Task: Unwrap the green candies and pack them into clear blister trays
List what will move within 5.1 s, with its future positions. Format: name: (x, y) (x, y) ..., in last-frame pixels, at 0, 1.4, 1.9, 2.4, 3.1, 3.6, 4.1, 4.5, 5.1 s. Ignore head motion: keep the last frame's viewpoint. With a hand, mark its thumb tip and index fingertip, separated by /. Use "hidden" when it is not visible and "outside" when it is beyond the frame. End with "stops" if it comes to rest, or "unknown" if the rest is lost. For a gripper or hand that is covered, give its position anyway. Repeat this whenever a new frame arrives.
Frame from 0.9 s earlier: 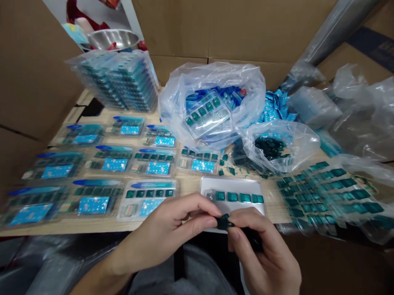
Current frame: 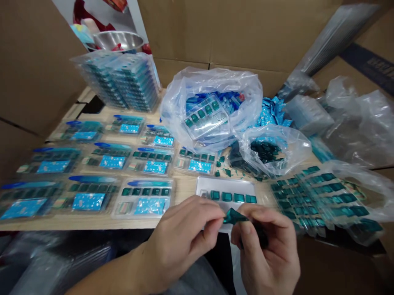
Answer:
handful of green candies: (259, 234) (247, 245) (248, 255) (246, 242) (241, 218) (239, 205) (255, 221) (268, 234) (286, 251)
green square candy: (233, 216) (221, 222) (225, 226) (216, 228) (217, 209) (208, 193) (201, 192) stops
left hand: (218, 214)/(230, 221) (207, 214)/(217, 222) (208, 221)/(222, 227) (206, 213)/(213, 218) (209, 212)/(214, 210) (176, 182)/(186, 170) (184, 191)/(192, 189) (212, 228)/(208, 229) (207, 221)/(211, 234)
right hand: (241, 221)/(245, 219) (231, 228)/(226, 231) (228, 229)/(224, 225) (219, 231)/(220, 218) (225, 203)/(217, 199) (218, 196)/(209, 191) (206, 196)/(199, 198) (270, 197)/(267, 192) (258, 240)/(256, 220)

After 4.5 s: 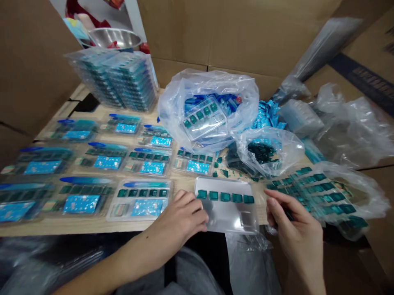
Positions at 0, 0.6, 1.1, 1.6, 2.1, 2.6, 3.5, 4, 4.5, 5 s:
clear blister tray: (225, 205) (228, 205) (229, 205) (224, 116) (208, 118) stops
handful of green candies: (266, 232) (283, 248) (279, 236) (275, 224) (270, 211) (248, 195) (272, 259) (284, 241) (271, 229) (257, 215)
green square candy: hidden hidden hidden hidden hidden hidden (245, 238) (259, 223) (248, 200) hidden
left hand: (212, 227)/(207, 229) (207, 220)/(211, 233) (204, 204)/(215, 189) (191, 133)/(201, 123) (189, 124)/(192, 123) (229, 198)/(240, 194) (258, 253)/(236, 249) (248, 232)/(246, 229) (219, 204)/(225, 203) (250, 216)/(256, 207)
right hand: (268, 197)/(264, 191) (256, 238)/(254, 219) (266, 231)/(259, 233) unknown

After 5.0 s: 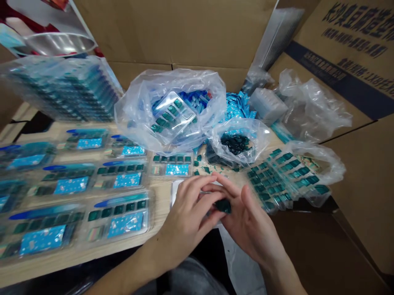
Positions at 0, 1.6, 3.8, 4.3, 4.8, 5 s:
handful of green candies: hidden hidden hidden (234, 152) (245, 181) (238, 198)
left hand: (220, 208)/(225, 197) (183, 201)/(190, 202) unknown
right hand: (243, 182)/(215, 175) (223, 199)/(211, 193) unknown

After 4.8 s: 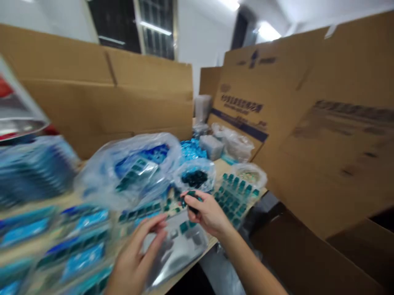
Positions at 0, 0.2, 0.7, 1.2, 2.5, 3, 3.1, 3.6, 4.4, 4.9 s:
handful of green candies: (192, 201) (187, 212) (188, 213) (199, 214) (196, 225) (192, 234) (191, 234) (201, 223) (190, 222) (189, 222)
green square candy: hidden hidden (172, 230) (159, 233) (170, 231) stops
green square candy: hidden hidden hidden hidden hidden (175, 230) (175, 232) (156, 231) (158, 227) (158, 231)
left hand: (159, 236)/(162, 221) (176, 222)/(180, 207) (168, 219)/(170, 218) (158, 227)/(159, 219) (168, 229)/(179, 219) (174, 240)/(177, 227) (173, 243)/(178, 229) (151, 239)/(154, 231) (156, 230)/(161, 224) (157, 240)/(161, 230)
right hand: (179, 194)/(178, 199) (173, 214)/(173, 215) (174, 216)/(170, 211) (185, 216)/(182, 214) (187, 226)/(189, 224) (177, 235)/(167, 234) (176, 235)/(168, 235) (193, 215)/(189, 213) (187, 218)/(179, 211) (187, 219)/(180, 212)

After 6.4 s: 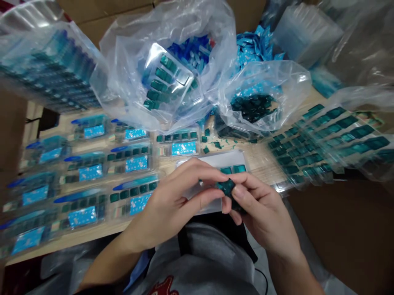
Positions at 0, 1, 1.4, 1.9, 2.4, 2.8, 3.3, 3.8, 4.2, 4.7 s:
handful of green candies: (239, 202) hidden hidden hidden hidden (318, 187) (313, 197) hidden hidden hidden
green square candy: (226, 188) (266, 173) (287, 178) (300, 173) (282, 172) (305, 172) (287, 183) (243, 189) (198, 201) (183, 177)
left hand: (219, 189)/(229, 183) (263, 160)/(274, 169) (250, 114)/(253, 127) (297, 165)/(315, 162) (284, 158)/(272, 169) (241, 122)/(252, 125) (301, 201)/(280, 183) (238, 196)/(240, 193) (186, 218)/(194, 211) (191, 208)/(199, 207)
right hand: (231, 184)/(219, 186) (266, 175)/(270, 170) (292, 169)/(291, 173) (291, 175)/(298, 168) (284, 176)/(285, 176) (328, 165)/(303, 163) (284, 188)/(287, 169) (245, 184)/(233, 175) (202, 194)/(194, 188) (176, 180)/(185, 180)

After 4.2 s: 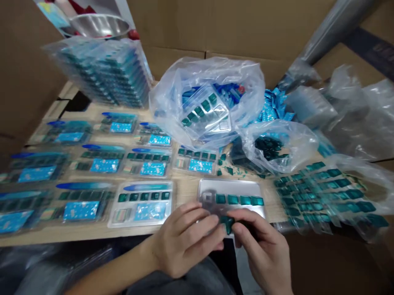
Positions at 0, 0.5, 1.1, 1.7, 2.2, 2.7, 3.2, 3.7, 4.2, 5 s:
clear blister tray: (233, 205) (233, 205) (233, 205) (248, 212) (207, 116) (214, 115) stops
handful of green candies: hidden hidden (282, 232) (286, 223) (290, 216) (269, 200) (266, 210) (275, 218) (275, 224) (299, 228)
green square candy: (227, 224) (205, 197) (207, 196) (207, 196) hidden hidden hidden hidden hidden hidden
green square candy: hidden hidden hidden hidden hidden hidden hidden (257, 213) (254, 227) (253, 217)
left hand: (214, 239)/(220, 233) (211, 229)/(214, 230) (215, 223)/(210, 236) (220, 234)/(228, 236) (199, 131)/(201, 133) (204, 137)/(206, 135) (249, 209)/(265, 203) (244, 213)/(261, 214) (246, 227)/(257, 231) (257, 232)/(247, 227)
right hand: (230, 218)/(226, 211) (201, 198)/(203, 199) (258, 229)/(253, 215) unknown

